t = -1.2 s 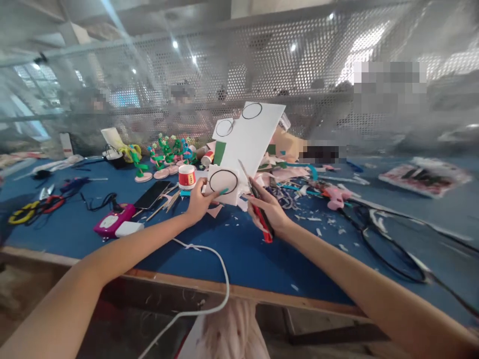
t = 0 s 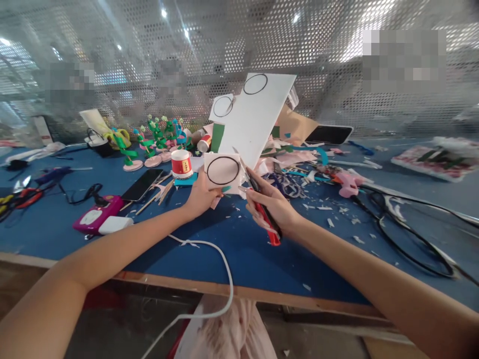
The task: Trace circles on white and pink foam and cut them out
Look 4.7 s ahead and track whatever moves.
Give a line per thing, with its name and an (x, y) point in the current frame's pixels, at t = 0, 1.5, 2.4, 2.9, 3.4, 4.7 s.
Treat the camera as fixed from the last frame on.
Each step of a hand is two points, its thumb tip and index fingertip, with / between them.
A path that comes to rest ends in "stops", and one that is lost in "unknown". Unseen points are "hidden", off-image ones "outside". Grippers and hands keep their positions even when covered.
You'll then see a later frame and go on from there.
small white foam piece with one circle: (223, 172) (233, 179) (224, 173) (222, 171) (222, 170) (227, 174)
large red and black scissors: (259, 197) (260, 195) (264, 196) (267, 186) (262, 192) (263, 194)
left hand: (223, 189)/(213, 167) (233, 195)/(224, 174) (224, 185)/(217, 169) (220, 185)/(213, 169) (222, 182)/(211, 163) (229, 186)/(222, 168)
right hand: (243, 191)/(243, 167) (247, 183)/(250, 180) (250, 181)/(256, 194) (255, 177)/(261, 187) (250, 183)/(259, 189) (252, 183)/(259, 192)

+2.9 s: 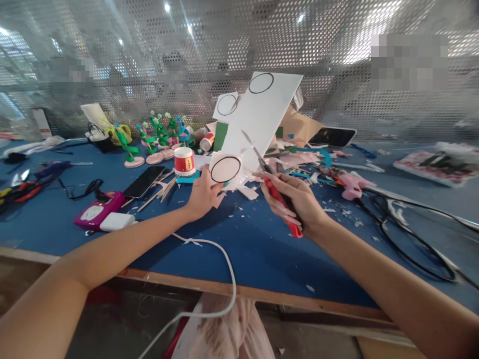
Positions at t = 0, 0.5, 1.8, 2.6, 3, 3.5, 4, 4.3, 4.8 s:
small white foam piece with one circle: (226, 170) (226, 169) (231, 173) (224, 170) (231, 174) (236, 178) (235, 175) (227, 168) (234, 174)
large red and black scissors: (274, 185) (268, 192) (269, 194) (268, 197) (270, 194) (269, 197) (270, 197) (265, 197) (266, 198)
left hand: (223, 183)/(216, 167) (226, 181)/(215, 161) (233, 185)/(226, 167) (227, 181)/(214, 161) (236, 187)/(228, 169) (235, 190)/(231, 170) (235, 186)/(228, 170) (229, 180)/(218, 157) (230, 188)/(228, 171)
right hand: (262, 176)/(267, 187) (257, 182)/(265, 188) (258, 183)/(264, 192) (254, 184)/(261, 194) (257, 183)/(260, 193) (259, 184)/(263, 190) (261, 184)/(266, 191) (258, 187)/(261, 193) (258, 186)/(265, 193)

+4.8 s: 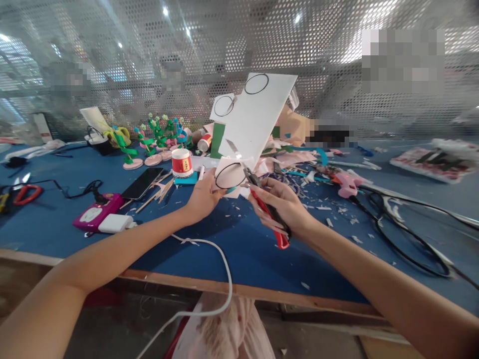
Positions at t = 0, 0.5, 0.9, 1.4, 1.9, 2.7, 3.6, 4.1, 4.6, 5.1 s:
small white foam piece with one circle: (231, 175) (233, 175) (230, 172) (219, 169) (225, 173) (228, 178) (230, 184) (229, 180) stops
large red and black scissors: (260, 197) (266, 192) (268, 193) (264, 197) (271, 196) (263, 193) stops
left hand: (227, 188)/(225, 171) (230, 188)/(221, 168) (236, 187)/(226, 173) (228, 176)/(223, 166) (232, 182)/(228, 173) (236, 184)/(232, 175) (237, 195)/(234, 176) (235, 186)/(233, 174) (234, 187)/(231, 175) (231, 184)/(227, 178)
right hand: (251, 186)/(259, 192) (258, 180)/(261, 187) (255, 177)/(259, 188) (255, 180)/(263, 198) (253, 180)/(266, 196) stops

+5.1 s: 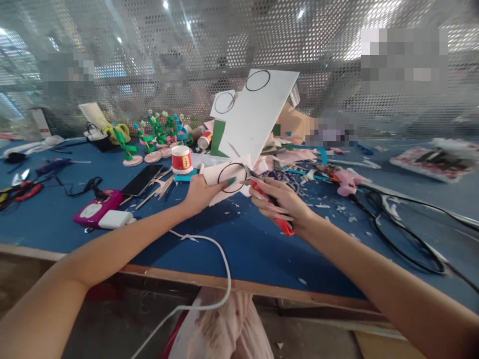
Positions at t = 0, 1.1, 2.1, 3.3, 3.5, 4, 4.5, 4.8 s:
small white foam piece with one circle: (227, 177) (234, 185) (225, 179) (228, 180) (225, 178) (228, 187) (230, 183) (227, 178)
left hand: (231, 181)/(227, 175) (238, 191)/(231, 177) (231, 183)/(226, 173) (234, 185)/(231, 172) (231, 181)/(228, 169) (236, 192)/(232, 184) (231, 185)/(218, 168) (229, 187)/(218, 161)
right hand: (251, 179)/(257, 191) (257, 174)/(267, 186) (251, 185)/(260, 190) (248, 184)/(257, 189) (247, 183)/(258, 191) (244, 187)/(257, 196) (248, 183)/(259, 188) (245, 185)/(258, 193)

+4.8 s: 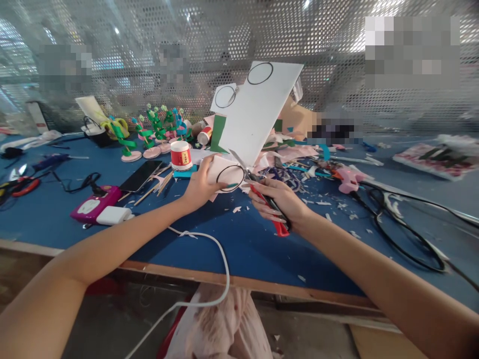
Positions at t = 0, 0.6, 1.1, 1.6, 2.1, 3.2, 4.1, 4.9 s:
small white foam piece with one circle: (227, 175) (225, 173) (231, 179) (230, 164) (215, 162) (225, 171) (223, 171) (226, 176)
large red and black scissors: (260, 193) (261, 194) (258, 196) (271, 189) (261, 194) (262, 195) (260, 194) (262, 199)
left hand: (229, 183)/(218, 157) (228, 184)/(221, 165) (233, 189)/(229, 171) (238, 181)/(225, 163) (228, 170)/(219, 157) (236, 179)/(232, 162) (232, 178)/(223, 163) (239, 184)/(232, 166)
right hand: (246, 181)/(259, 190) (245, 183)/(257, 191) (246, 186)/(258, 190) (257, 169)/(270, 190) (246, 176)/(260, 199) (247, 176)/(261, 199) (245, 177)/(258, 198) (246, 181)/(261, 202)

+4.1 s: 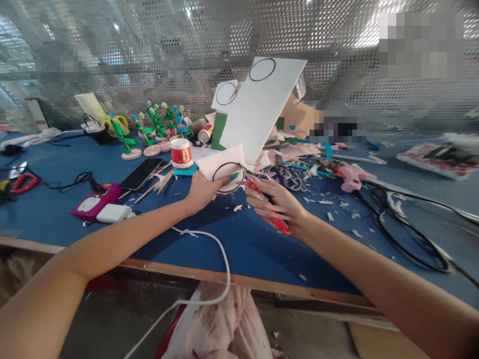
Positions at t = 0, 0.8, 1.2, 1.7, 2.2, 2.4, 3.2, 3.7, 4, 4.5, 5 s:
small white foam piece with one circle: (224, 170) (227, 174) (223, 169) (232, 180) (221, 167) (224, 166) (222, 165) (227, 169) (230, 171) (228, 167) (209, 155)
large red and black scissors: (261, 192) (263, 197) (261, 194) (274, 184) (264, 192) (263, 192) (263, 195) (263, 196) (263, 196) (261, 195) (260, 199)
left hand: (233, 176)/(224, 162) (240, 183)/(233, 164) (236, 175)/(227, 164) (245, 190)/(239, 170) (228, 171)/(213, 163) (235, 180)/(214, 160) (233, 176)/(216, 158) (238, 181)/(221, 157) (240, 187)/(226, 160) (233, 178)/(220, 163) (219, 164)/(205, 152)
right hand: (246, 175)/(259, 196) (248, 179)/(262, 201) (245, 177)/(260, 197) (258, 165)/(273, 186) (248, 176)/(264, 199) (249, 176)/(264, 198) (247, 179)/(262, 200) (247, 179)/(262, 199) (247, 179)/(263, 200) (246, 175)/(260, 198) (244, 181)/(257, 201)

